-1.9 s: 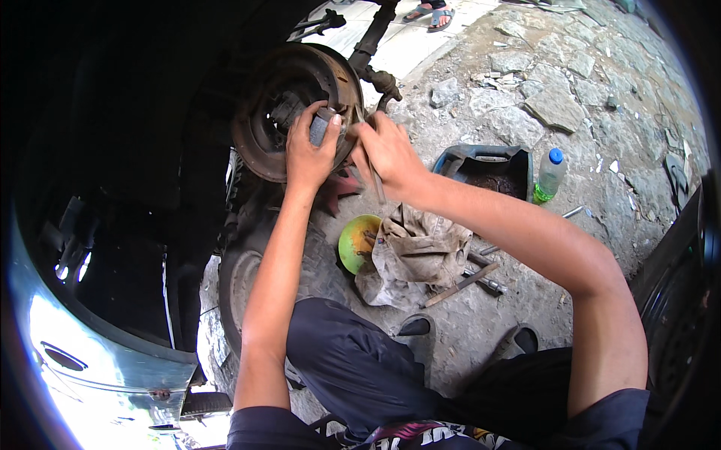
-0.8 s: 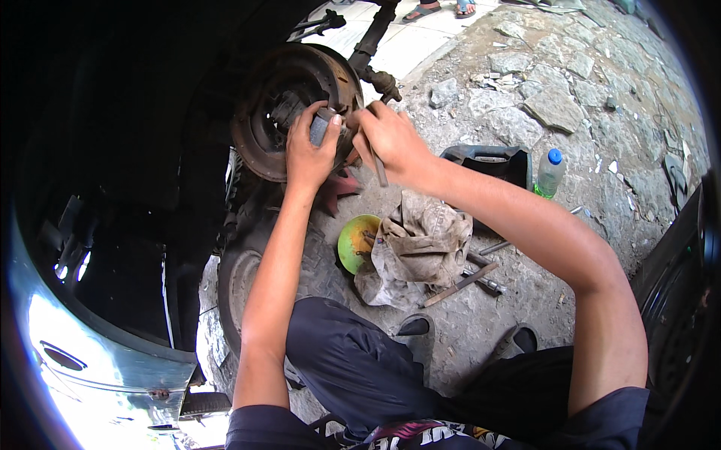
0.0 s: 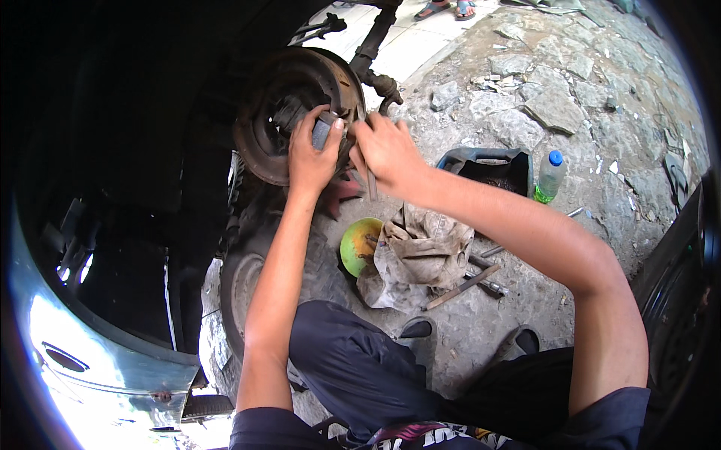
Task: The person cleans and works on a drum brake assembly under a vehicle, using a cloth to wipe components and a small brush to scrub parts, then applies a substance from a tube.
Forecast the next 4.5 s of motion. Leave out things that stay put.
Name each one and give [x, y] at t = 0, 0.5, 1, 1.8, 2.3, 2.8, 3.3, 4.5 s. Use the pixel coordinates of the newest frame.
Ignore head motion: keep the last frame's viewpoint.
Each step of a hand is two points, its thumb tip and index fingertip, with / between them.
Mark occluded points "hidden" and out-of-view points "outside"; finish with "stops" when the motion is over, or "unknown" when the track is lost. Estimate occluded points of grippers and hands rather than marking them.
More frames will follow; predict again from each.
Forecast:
slim metal hand file: [367, 163] [362, 157] [365, 149] [365, 181] [363, 160] [363, 151] [366, 156] [365, 192]
right hand: [354, 154]/[360, 138] [360, 146]/[364, 137] [363, 142]/[366, 133] [361, 167]/[368, 159] [362, 151]/[369, 141] [363, 151]/[367, 142] [364, 149]/[368, 139] [360, 177]/[366, 169]

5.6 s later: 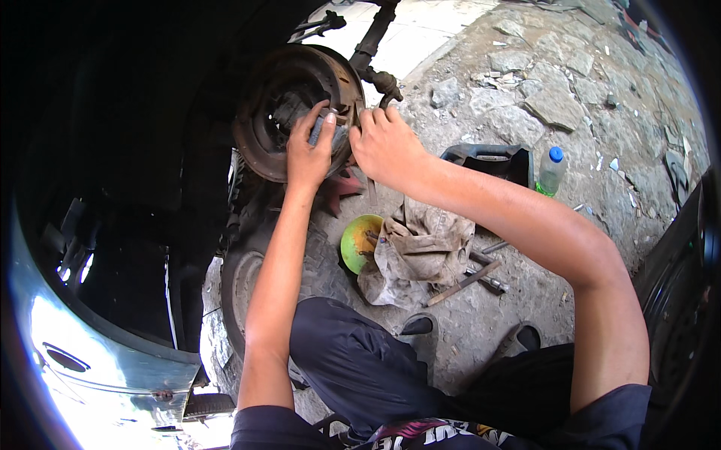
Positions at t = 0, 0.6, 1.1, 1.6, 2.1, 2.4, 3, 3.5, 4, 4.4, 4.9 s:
slim metal hand file: [364, 157] [365, 191] [365, 193] [365, 188] [363, 196] [364, 162] [365, 189] [366, 192] [366, 192] [364, 190] [364, 183]
right hand: [362, 149]/[368, 139] [360, 177]/[366, 168] [361, 179]/[367, 169] [360, 170]/[367, 160] [358, 180]/[365, 169] [363, 155]/[368, 145] [361, 172]/[366, 163] [362, 175]/[366, 164] [361, 178]/[367, 168] [359, 178]/[365, 169] [361, 171]/[366, 161]

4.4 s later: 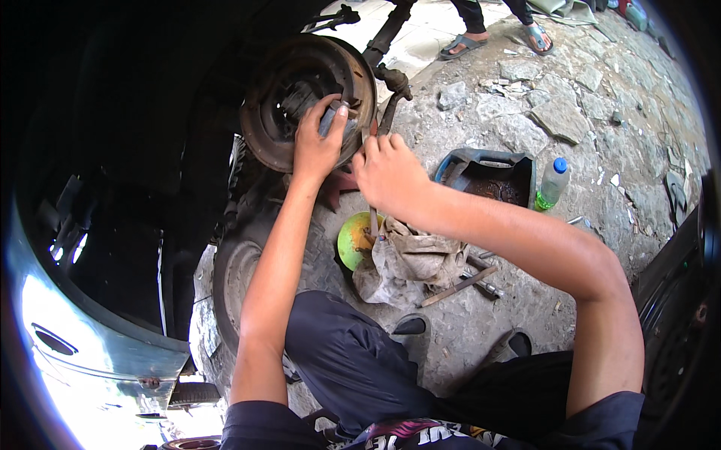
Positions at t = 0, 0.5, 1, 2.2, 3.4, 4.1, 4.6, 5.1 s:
slim metal hand file: [370, 186] [370, 179] [373, 188] [377, 149] [376, 178] [377, 157] [375, 154] [380, 138]
right hand: [366, 173]/[373, 164] [368, 166]/[374, 156] [369, 170]/[374, 161] [377, 142]/[382, 134] [373, 164]/[377, 156] [376, 149]/[381, 140] [374, 143]/[380, 135] [375, 136]/[372, 127]

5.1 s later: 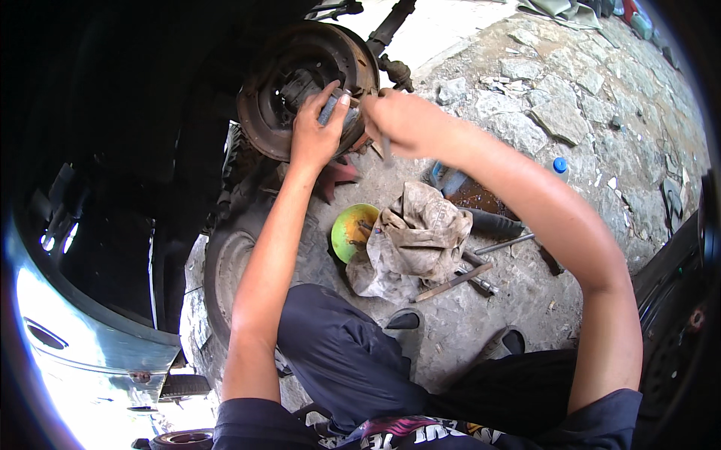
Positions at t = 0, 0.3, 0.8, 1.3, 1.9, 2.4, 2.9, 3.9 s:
slim metal hand file: [381, 129] [426, 93] [442, 77] [405, 93] [378, 146] [378, 144] [382, 136] [375, 140]
left hand: [344, 99]/[336, 85] [346, 100]/[339, 87] [355, 97]/[345, 85] [374, 92]/[347, 91] [368, 74]/[346, 89] [351, 111]/[337, 84] [354, 109]/[340, 83] [348, 110]/[335, 85]
right hand: [375, 127]/[372, 117] [420, 95]/[389, 75] [451, 75]/[424, 42] [402, 86]/[415, 78] [374, 148]/[378, 134] [371, 152]/[379, 135] [377, 146]/[380, 129] [370, 143]/[363, 145]

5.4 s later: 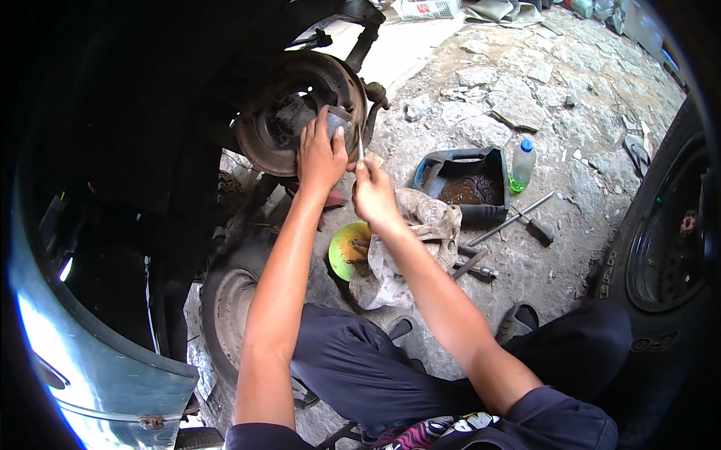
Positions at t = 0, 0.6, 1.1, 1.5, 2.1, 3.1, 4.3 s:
slim metal hand file: [362, 161] [360, 162] [362, 160] [356, 169] [366, 151] [364, 138] [360, 161]
right hand: [359, 158]/[350, 162] [357, 164]/[347, 171] [360, 158]/[351, 163] [357, 169]/[351, 174] [363, 155]/[362, 159] [361, 143]/[355, 156] [357, 165]/[354, 172]

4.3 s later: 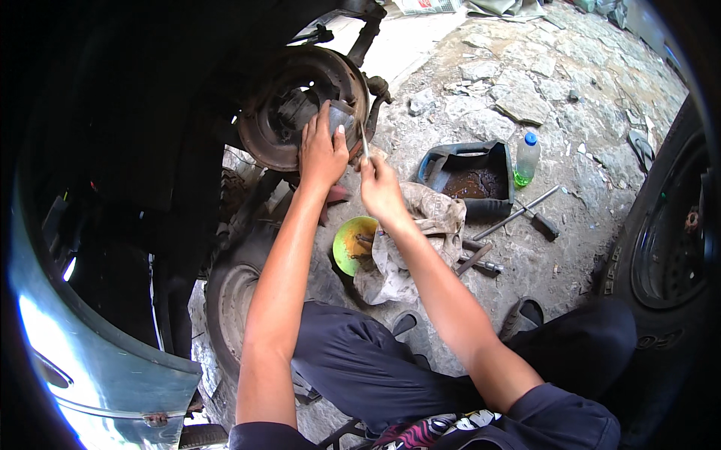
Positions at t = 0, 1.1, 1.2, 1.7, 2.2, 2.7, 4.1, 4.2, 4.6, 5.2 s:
slim metal hand file: [366, 155] [371, 143] [373, 132] [370, 131] [368, 129] [369, 125] [372, 123] [367, 139] [372, 124] [370, 156]
right hand: [364, 159]/[360, 166] [365, 146]/[363, 156] [367, 141]/[365, 151] [366, 137]/[360, 150] [367, 136]/[359, 152] [364, 125]/[355, 138] [372, 123]/[359, 137] [368, 139]/[357, 152] [373, 125]/[361, 138] [369, 156]/[359, 169]

